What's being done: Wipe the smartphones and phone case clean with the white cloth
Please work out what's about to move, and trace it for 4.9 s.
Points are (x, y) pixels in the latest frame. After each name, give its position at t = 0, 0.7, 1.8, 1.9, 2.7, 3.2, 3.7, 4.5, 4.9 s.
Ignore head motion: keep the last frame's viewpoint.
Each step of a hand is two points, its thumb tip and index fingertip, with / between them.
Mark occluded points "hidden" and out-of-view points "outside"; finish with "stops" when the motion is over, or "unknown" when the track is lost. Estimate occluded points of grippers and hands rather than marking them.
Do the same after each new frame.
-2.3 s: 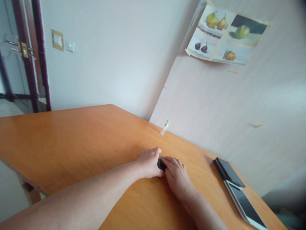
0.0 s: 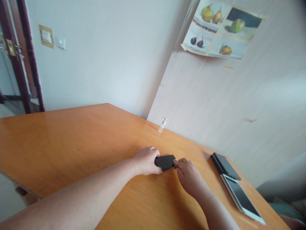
small white cloth: (175, 163) (162, 164) (167, 156) (168, 156) (160, 155) (161, 154) (163, 155) (167, 161) (173, 160)
left hand: (161, 173)/(159, 160) (162, 173)/(159, 160) (161, 171)/(159, 158) (161, 171)/(159, 156) (161, 170)/(160, 152) (161, 170)/(159, 154) (161, 171)/(159, 157) (161, 172)/(159, 160) (161, 173)/(159, 160)
right hand: (178, 168)/(172, 169) (170, 172)/(163, 174) (168, 163)/(163, 158) (168, 162)/(164, 158) (163, 164)/(159, 158) (164, 163)/(160, 157) (165, 165)/(160, 160) (168, 171)/(162, 166) (172, 169)/(166, 168)

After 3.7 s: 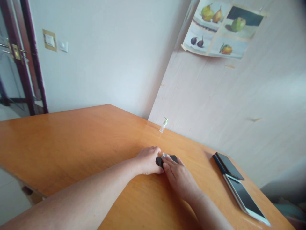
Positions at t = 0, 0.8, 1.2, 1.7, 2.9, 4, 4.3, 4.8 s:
small white cloth: (164, 155) (168, 161) (174, 160) (168, 162) (167, 156) (174, 156) (166, 160) (168, 161)
right hand: (166, 165)/(161, 160) (169, 171)/(163, 166) (173, 169)/(167, 168) (169, 169)/(163, 171) (167, 164)/(161, 160) (173, 164)/(169, 160) (168, 168)/(161, 168) (173, 170)/(166, 169)

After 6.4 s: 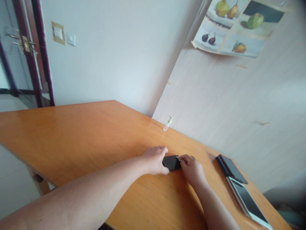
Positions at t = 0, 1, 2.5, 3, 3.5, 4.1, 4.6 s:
small white cloth: (179, 158) (177, 157) (181, 163) (183, 165) (184, 163) (182, 162) (180, 161)
left hand: (168, 172)/(167, 155) (169, 172)/(169, 153) (169, 174)/(168, 159) stops
right hand: (183, 161)/(179, 160) (179, 159)/(176, 158) (181, 163)/(182, 165) (184, 166)/(185, 168) (185, 165)/(187, 167) (183, 164)/(184, 166) (181, 161)/(182, 164)

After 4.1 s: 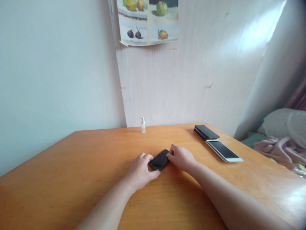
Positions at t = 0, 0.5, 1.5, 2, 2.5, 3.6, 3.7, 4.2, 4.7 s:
small white cloth: (168, 155) (166, 155) (167, 152) (171, 144) (170, 145) hidden hidden hidden hidden
left hand: (158, 173)/(155, 163) (158, 172)/(155, 162) (158, 171)/(153, 163) (155, 170)/(155, 159) (152, 164)/(153, 156) (156, 163)/(155, 162) stops
right hand: (169, 156)/(171, 157) (166, 155)/(168, 156) (168, 151)/(172, 153) (171, 144)/(173, 147) (172, 144)/(171, 146) (158, 153)/(158, 157) (163, 150)/(162, 153) (161, 152)/(160, 156) (159, 153)/(159, 156)

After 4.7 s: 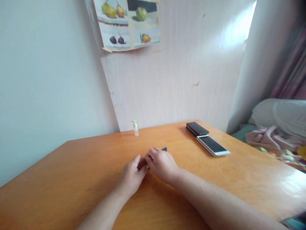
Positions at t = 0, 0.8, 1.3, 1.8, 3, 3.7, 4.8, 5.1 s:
small white cloth: hidden (163, 146) (165, 149) (167, 155) (166, 157) (161, 146) (145, 159) (159, 146)
left hand: (147, 165)/(147, 165) (148, 164)/(147, 164) (146, 164)/(145, 164) (146, 164)/(145, 164) (149, 168)/(145, 154) (146, 161)/(147, 164) (146, 163)/(147, 166) (147, 163)/(147, 167)
right hand: (150, 155)/(150, 158) (165, 145)/(164, 150) (166, 147)/(164, 150) (167, 152)/(167, 155) (165, 156)/(167, 159) (163, 145)/(162, 148) (149, 157)/(147, 160) (159, 146)/(159, 149)

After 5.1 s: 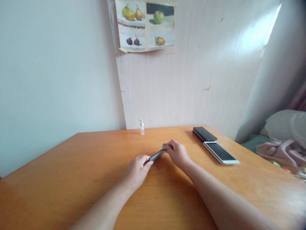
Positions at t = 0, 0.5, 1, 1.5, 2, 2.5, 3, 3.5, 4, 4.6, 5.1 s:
small white cloth: (164, 147) (164, 147) (164, 147) (162, 147) (156, 155) (154, 155) (158, 152) (158, 150) (153, 165) (157, 154) (164, 150)
right hand: (165, 147)/(165, 150) (165, 147)/(164, 150) (164, 147)/(164, 151) (165, 148)/(163, 149) (159, 155)/(159, 156) (158, 155)/(155, 155) (160, 153)/(158, 154) (160, 151)/(158, 152) (157, 167)/(154, 169) (161, 157)/(160, 158) (165, 152)/(165, 153)

